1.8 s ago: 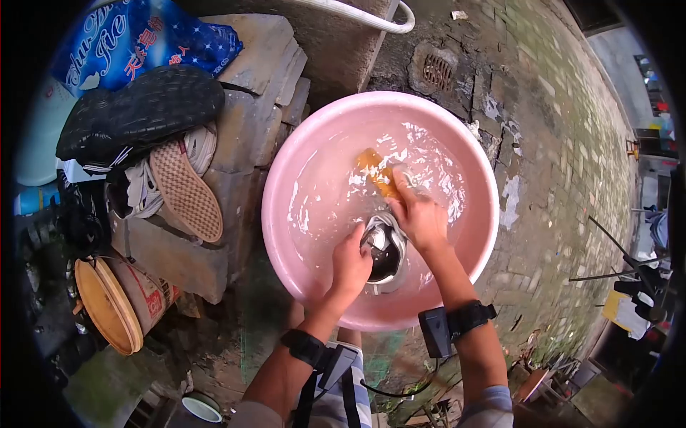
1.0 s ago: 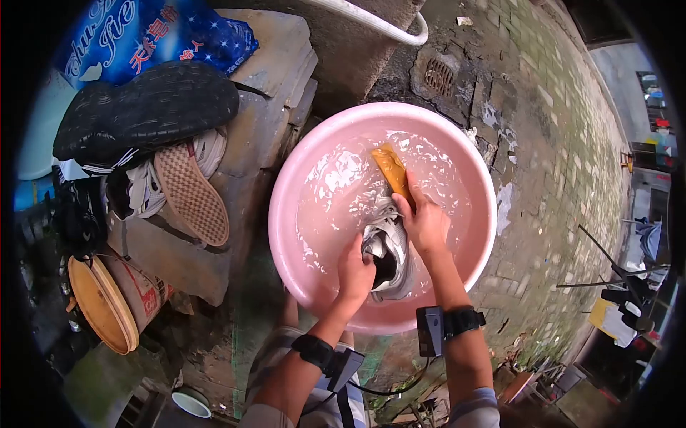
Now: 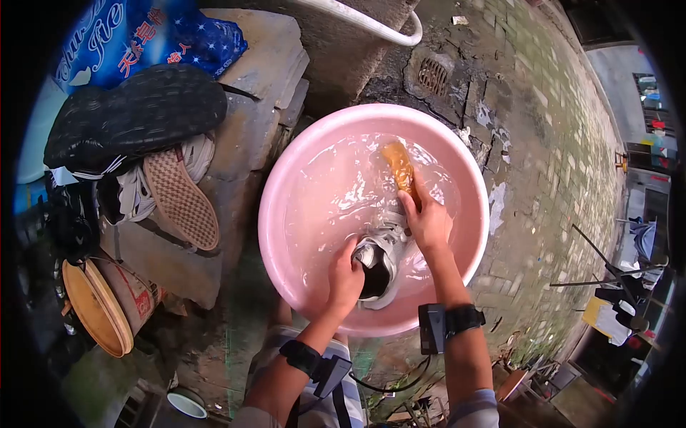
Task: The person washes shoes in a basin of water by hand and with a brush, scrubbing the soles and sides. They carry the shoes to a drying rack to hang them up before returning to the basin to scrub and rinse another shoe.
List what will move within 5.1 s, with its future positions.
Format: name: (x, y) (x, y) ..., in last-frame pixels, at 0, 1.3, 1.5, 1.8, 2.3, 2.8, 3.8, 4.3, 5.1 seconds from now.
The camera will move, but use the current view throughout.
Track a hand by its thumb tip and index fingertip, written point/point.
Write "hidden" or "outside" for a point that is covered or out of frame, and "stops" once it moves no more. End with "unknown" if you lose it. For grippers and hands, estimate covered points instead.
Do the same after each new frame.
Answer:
white and grey sneaker: (383, 255) (390, 235) (390, 247) (393, 237) (380, 236) (369, 235) (376, 225) (368, 235) (376, 236)
orange scrub brush: (400, 169) (369, 242) (429, 214) (367, 235) (428, 200) (412, 206) (390, 261) (384, 175) (397, 199)
left hand: (353, 261)/(355, 235) (355, 270)/(350, 240) (353, 267)/(355, 237) (351, 257)/(343, 238) (339, 260)/(340, 233) (337, 260)/(332, 232) (337, 255)/(339, 226) (339, 259)/(342, 228) (352, 260)/(357, 241)
right hand: (402, 197)/(418, 173) (379, 268)/(389, 235) (427, 238)/(439, 212) (370, 264)/(384, 236) (426, 220)/(435, 199) (408, 233)/(429, 207) (395, 280)/(408, 248) (386, 196)/(403, 175) (395, 221)/(413, 199)

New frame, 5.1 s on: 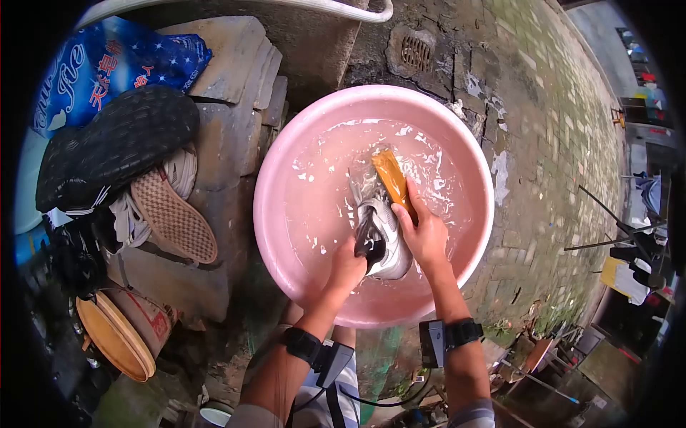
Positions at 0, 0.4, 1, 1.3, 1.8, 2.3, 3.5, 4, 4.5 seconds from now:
white and grey sneaker: (379, 223) (377, 237) (395, 207) (384, 231) (373, 228) (360, 212) (376, 249) (388, 272) (389, 265)
orange scrub brush: (393, 182) (387, 158) (386, 248) (364, 181) (412, 218) (373, 173) (394, 183) (387, 160) (383, 155)
left hand: (358, 251)/(361, 231) (363, 260)/(360, 243) (366, 251)/(367, 224) (363, 252)/(362, 231) (378, 275)/(365, 254) (368, 237)/(358, 173) (373, 244)/(361, 232) (388, 271)/(372, 251) (386, 277)/(374, 251)
right hand: (395, 205)/(410, 179) (387, 186)/(402, 162) (392, 275)/(406, 237) (370, 202)/(381, 177) (405, 257)/(424, 239) (398, 202)/(398, 185) (410, 225)/(402, 196) (396, 188)/(394, 170) (389, 187)/(384, 171)

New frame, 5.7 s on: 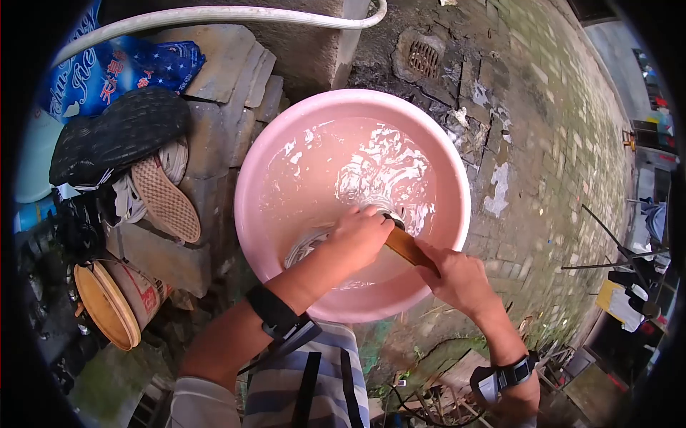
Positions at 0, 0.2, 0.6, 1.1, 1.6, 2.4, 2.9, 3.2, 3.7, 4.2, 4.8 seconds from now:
white and grey sneaker: (334, 233) (326, 236) (346, 222) (322, 221) (316, 223) (323, 229) (310, 211) (317, 202) (318, 209) (327, 230) (332, 227)
orange scrub brush: (408, 247) (400, 241) (394, 234) (328, 221) (332, 209) (335, 240) (378, 230) (367, 219) (358, 229) (351, 231) (354, 260)
left hand: (373, 241)/(382, 229) (356, 236)/(362, 226) (348, 264)/(356, 260) (314, 251)/(326, 238) (318, 259)/(319, 250) (319, 267)/(322, 260) (333, 227)/(343, 221) (312, 210)/(302, 186) (311, 219)/(314, 220) (318, 238)/(321, 250) (312, 242)/(332, 250)
right hand: (423, 270)/(419, 240) (415, 266)/(414, 235) (412, 256)/(411, 224) (340, 247)/(340, 223) (335, 233)/(338, 216) (342, 259)/(339, 245) (395, 248)/(389, 213) (368, 236)/(378, 209) (353, 240)/(352, 212) (342, 244)/(346, 236) (376, 283)/(360, 259)

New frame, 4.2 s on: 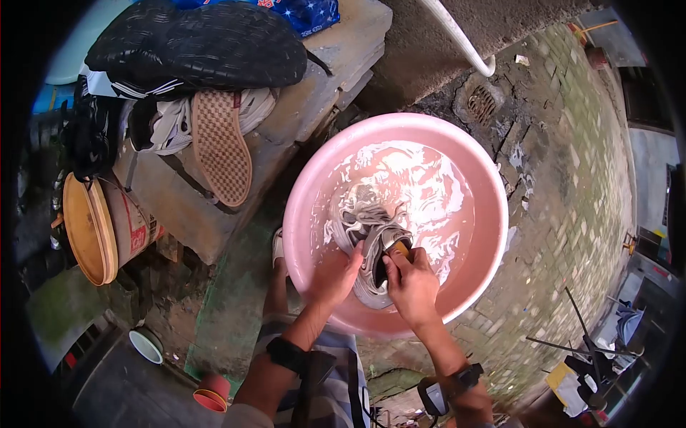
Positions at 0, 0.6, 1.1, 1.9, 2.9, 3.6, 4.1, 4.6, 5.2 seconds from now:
white and grey sneaker: (370, 241) (369, 237) (376, 238) (380, 238) (379, 207) (378, 223) (378, 225) (377, 224) (381, 235)
orange scrub brush: (399, 253) (394, 279) (397, 253) (400, 253) (429, 234) (377, 209) (378, 229) (413, 274) (440, 270)
left hand: (362, 246)/(354, 257) (347, 246)/(358, 259) (369, 281)/(358, 254) (371, 274)/(360, 256) (374, 239)/(345, 207) (370, 254)/(360, 241) (375, 254)/(377, 251) (385, 252)/(382, 243) (370, 255)/(385, 246)
right hand: (387, 262)/(391, 255) (406, 308)/(399, 281) (386, 268)/(388, 261) (388, 268)/(391, 261) (430, 269)/(444, 245) (384, 249)/(391, 222) (382, 275)/(389, 249) (408, 316)/(422, 295) (443, 260)/(432, 256)

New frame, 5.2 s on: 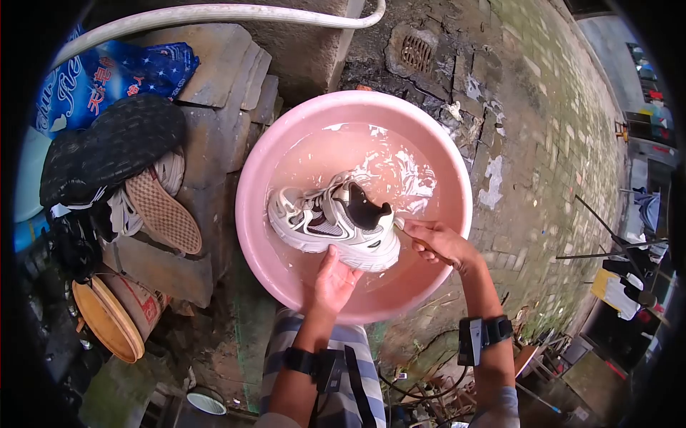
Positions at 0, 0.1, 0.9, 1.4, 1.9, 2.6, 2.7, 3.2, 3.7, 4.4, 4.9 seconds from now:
white and grey sneaker: (334, 225) (337, 229) (308, 223) (332, 231) (343, 231) (344, 234) (340, 236) (338, 224) (343, 223) (359, 223) (404, 233)
orange scrub brush: (414, 234) (401, 242) (342, 243) (343, 199) (364, 210) (375, 185) stops
left hand: (330, 247)/(345, 233) (322, 251)/(341, 236) (314, 253)/(303, 244) (327, 255)/(327, 247) (335, 260)/(319, 238) (341, 272)/(336, 252) (335, 263)/(331, 244) (327, 240)/(326, 196) (338, 228)/(346, 202) (286, 243)/(260, 214) (296, 260)/(283, 235)
right hand: (406, 225)/(398, 224) (386, 226)/(377, 223) (365, 287)/(360, 257) (360, 234)/(354, 208) (383, 237)/(379, 211) (358, 245)/(373, 214) (339, 249)/(352, 217) (346, 241)/(357, 189) (351, 236)/(358, 195) (358, 271)/(397, 215) (385, 280)/(473, 218)

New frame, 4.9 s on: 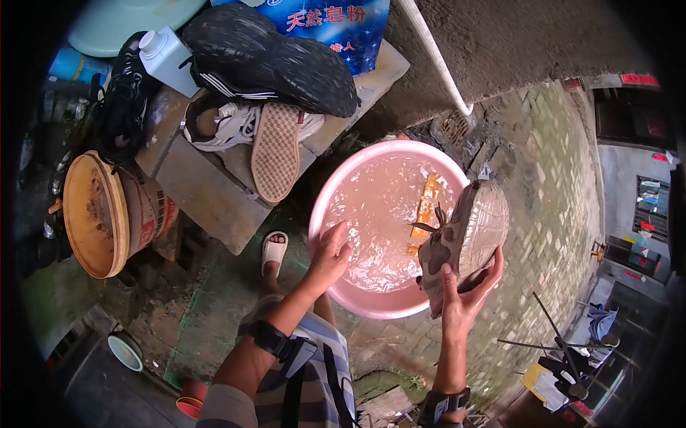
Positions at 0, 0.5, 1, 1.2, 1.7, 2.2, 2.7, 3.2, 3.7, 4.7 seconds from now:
white and grey sneaker: (465, 244) (462, 242) (456, 241) (453, 242) (440, 240) (436, 238) (448, 264) (297, 236) (146, 193) (168, 166)
white and grey sneaker: (234, 123) (234, 123) (234, 123) (234, 123) (234, 123) (234, 123) (234, 123) (234, 123) (234, 123) (182, 131)
left hand: (349, 245)/(344, 223) (348, 252)/(349, 234) (347, 255)/(351, 238) (348, 258)/(353, 241) (365, 271)/(368, 251) (389, 285)/(390, 262) (403, 305)/(405, 262) (254, 329)/(244, 317) (156, 268)/(145, 258) (174, 235)/(167, 227)
right hand: (445, 268)/(500, 247) (443, 264)/(498, 246) (437, 259)/(493, 244) (436, 260)/(489, 243) (421, 260)/(473, 244) (417, 265)/(465, 249) (460, 270)/(458, 253) (348, 254)/(330, 219) (187, 164)/(191, 131) (171, 141)/(187, 120)

